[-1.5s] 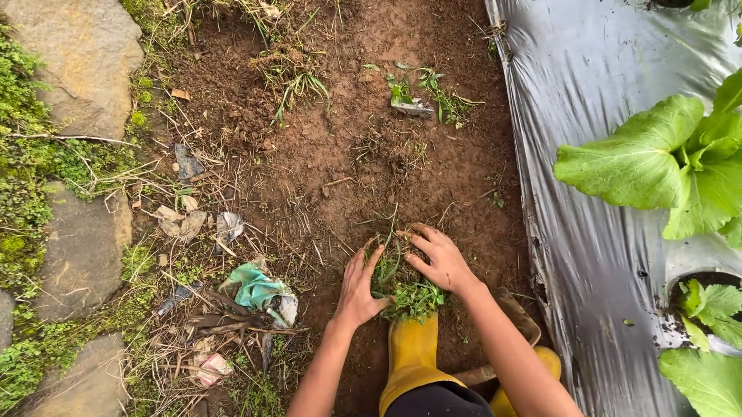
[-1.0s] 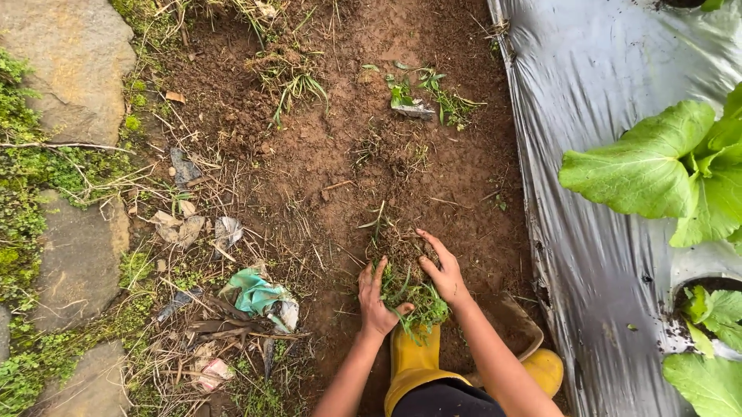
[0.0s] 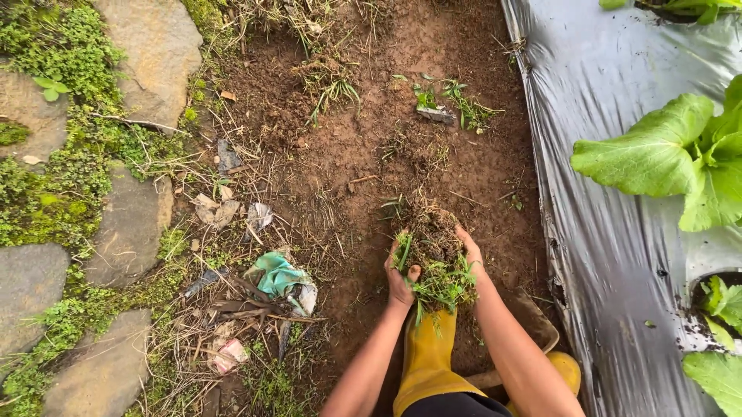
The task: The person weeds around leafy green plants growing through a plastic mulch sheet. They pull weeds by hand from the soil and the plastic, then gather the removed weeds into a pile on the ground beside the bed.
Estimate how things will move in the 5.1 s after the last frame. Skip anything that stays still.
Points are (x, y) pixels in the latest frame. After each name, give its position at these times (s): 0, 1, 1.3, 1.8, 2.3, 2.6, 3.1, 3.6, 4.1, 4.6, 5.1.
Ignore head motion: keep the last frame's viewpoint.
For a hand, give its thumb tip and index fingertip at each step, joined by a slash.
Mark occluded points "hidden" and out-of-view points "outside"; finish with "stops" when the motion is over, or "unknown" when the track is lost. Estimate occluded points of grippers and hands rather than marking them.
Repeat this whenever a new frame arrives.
large clump of weeds with roots and soil: (434, 257) (438, 245) (437, 246) (438, 255) (452, 230) (436, 221) (398, 191) (290, 113) (215, 108) (183, 60) (183, 60)
left hand: (423, 263)/(408, 234) (435, 257)/(413, 216) (432, 249)/(413, 219) (425, 245)/(408, 229) (434, 253)/(422, 238) (359, 223)/(382, 218) (360, 184)/(347, 161) (239, 80)/(254, 71) (131, 45)/(182, 81) (142, 48)/(130, 40) (180, 55)/(171, 45)
right hand: (459, 238)/(455, 223) (456, 223)/(453, 204) (462, 228)/(477, 235) (454, 250)/(465, 237) (508, 196)/(494, 195) (510, 193)/(496, 200) (434, 181)/(435, 170) (361, 112)/(374, 108) (272, 78)/(299, 89) (196, 30)/(220, 28) (203, 26)/(217, 34)

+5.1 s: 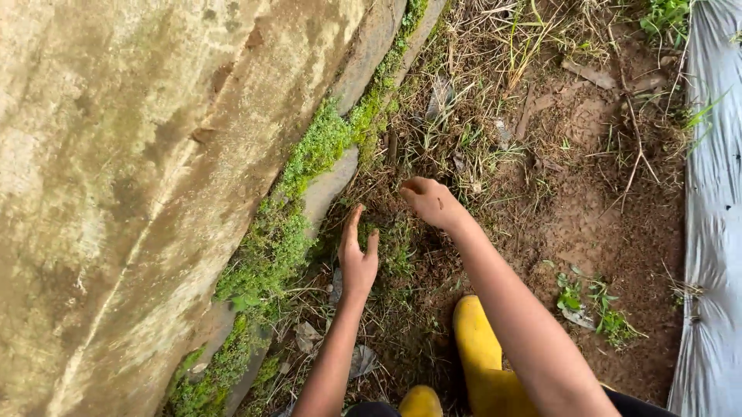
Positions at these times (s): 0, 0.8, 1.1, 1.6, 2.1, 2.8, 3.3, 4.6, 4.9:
small clump of dry grass and soil: hidden (445, 247) (432, 245) (429, 214) (407, 175) (407, 175) (407, 175) hidden hidden
left hand: (374, 229)/(360, 204) (420, 300)/(423, 286) (450, 287)/(424, 262) (419, 251)/(413, 231) (443, 278)/(446, 265) (425, 272)/(430, 272) (381, 230)/(386, 216) (544, 290)/(557, 290) (608, 321)/(636, 323)
right hand: (397, 188)/(399, 184) (461, 228)/(464, 205) (438, 240)/(434, 223) (445, 210)/(437, 189) (450, 213)/(444, 200) (436, 278)/(424, 258) (403, 224)/(381, 200) (549, 300)/(553, 288) (643, 353)/(647, 345)

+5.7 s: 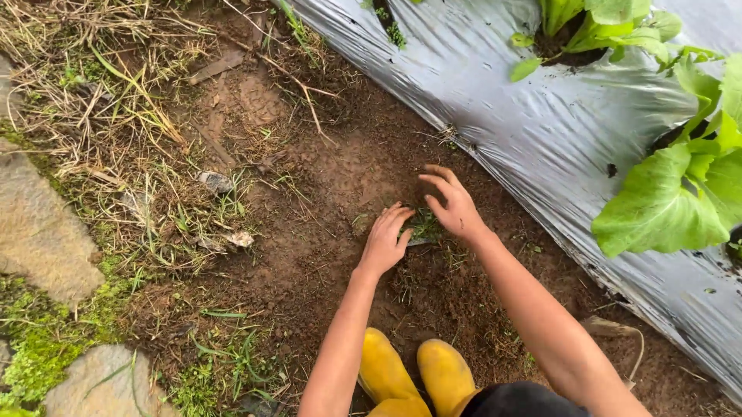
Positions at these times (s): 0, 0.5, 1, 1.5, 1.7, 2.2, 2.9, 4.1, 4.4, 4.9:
small bunch of green weeds with a plastic scrap: (425, 225) (411, 250) (417, 262) (432, 287) (439, 290) (427, 296) (342, 275) (97, 251) stops
left hand: (412, 229)/(415, 211) (423, 277)/(424, 269) (434, 298)/(436, 290) (449, 298)/(437, 269) (448, 302)/(433, 275) (428, 295)/(422, 275) (281, 324)/(266, 282) (70, 282)/(37, 279) (218, 262)/(220, 250) (236, 244)/(241, 241)
right hand: (426, 196)/(418, 176) (427, 260)/(419, 250) (425, 259)/(416, 239) (441, 294)/(435, 278) (455, 279)/(461, 250) (436, 281)/(429, 271) (322, 272)/(308, 249) (94, 230)/(61, 221) (168, 194)/(162, 183) (172, 228)/(155, 198)

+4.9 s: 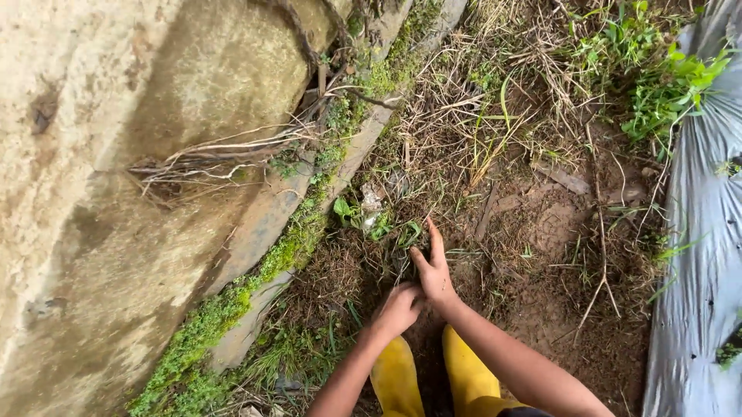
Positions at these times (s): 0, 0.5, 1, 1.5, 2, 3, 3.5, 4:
bunch of twigs and a flat wood piece: (586, 208) (586, 208) (586, 208) (586, 208) (567, 236) (561, 238) (560, 233) (537, 227)
left hand: (425, 300)/(427, 297) (401, 281)/(396, 280) (579, 325)/(587, 318) (608, 294)/(614, 281) (631, 296)/(656, 284) (571, 285)/(572, 272) (567, 286)/(569, 262) (559, 278)/(561, 253)
right hand: (413, 251)/(428, 218) (388, 244)/(394, 209) (602, 342)/(599, 332) (612, 266)/(644, 242) (543, 300)/(548, 284) (580, 284)/(613, 267) (592, 274)/(617, 262) (574, 285)/(599, 266)

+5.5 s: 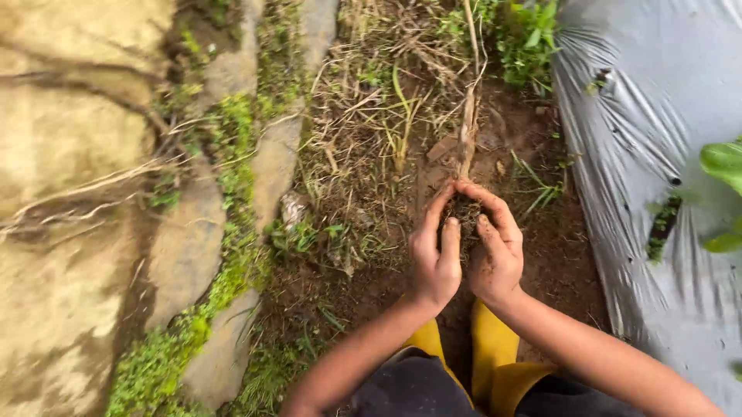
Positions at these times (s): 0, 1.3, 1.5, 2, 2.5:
bunch of twigs and a flat wood piece: (467, 145) (297, 200) stops
left hand: (452, 221)/(451, 188) (354, 172)/(347, 151) (398, 129)/(389, 109) (506, 65)/(488, 34) outside
right hand: (479, 219)/(466, 192) (392, 169)/(371, 152) (428, 131)/(414, 115) (515, 47)/(514, 31) (581, 55)/(580, 45)

